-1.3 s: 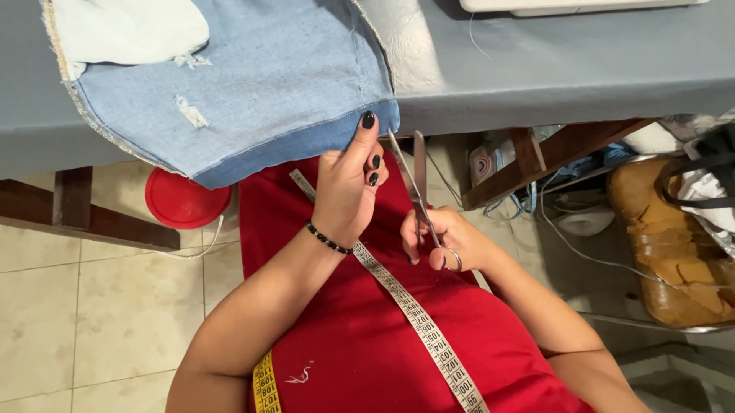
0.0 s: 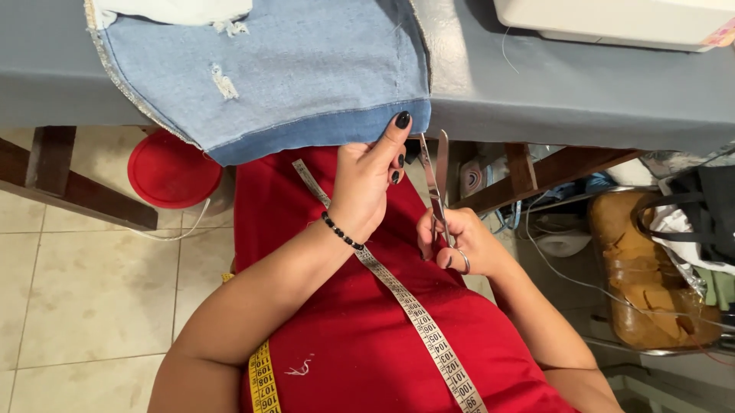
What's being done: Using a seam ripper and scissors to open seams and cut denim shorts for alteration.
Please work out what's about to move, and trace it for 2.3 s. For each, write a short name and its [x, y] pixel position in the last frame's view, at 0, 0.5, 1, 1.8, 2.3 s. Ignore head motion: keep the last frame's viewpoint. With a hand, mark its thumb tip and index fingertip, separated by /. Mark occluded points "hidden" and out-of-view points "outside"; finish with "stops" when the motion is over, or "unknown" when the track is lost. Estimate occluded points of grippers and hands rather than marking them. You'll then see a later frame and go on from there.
metal scissors: [438, 201] [436, 185] [436, 188] [443, 160] [442, 156]
light blue denim shorts: [270, 63] [280, 83] [281, 86] [280, 82] [277, 81]
left hand: [404, 118]/[401, 149] [419, 143]/[415, 172] [418, 146]/[415, 172] [427, 152]/[416, 194] [417, 166]/[415, 184]
right hand: [441, 272]/[423, 245] [438, 239]/[422, 226] [445, 234]/[421, 239] [458, 205]/[414, 207] [445, 216]/[428, 203]

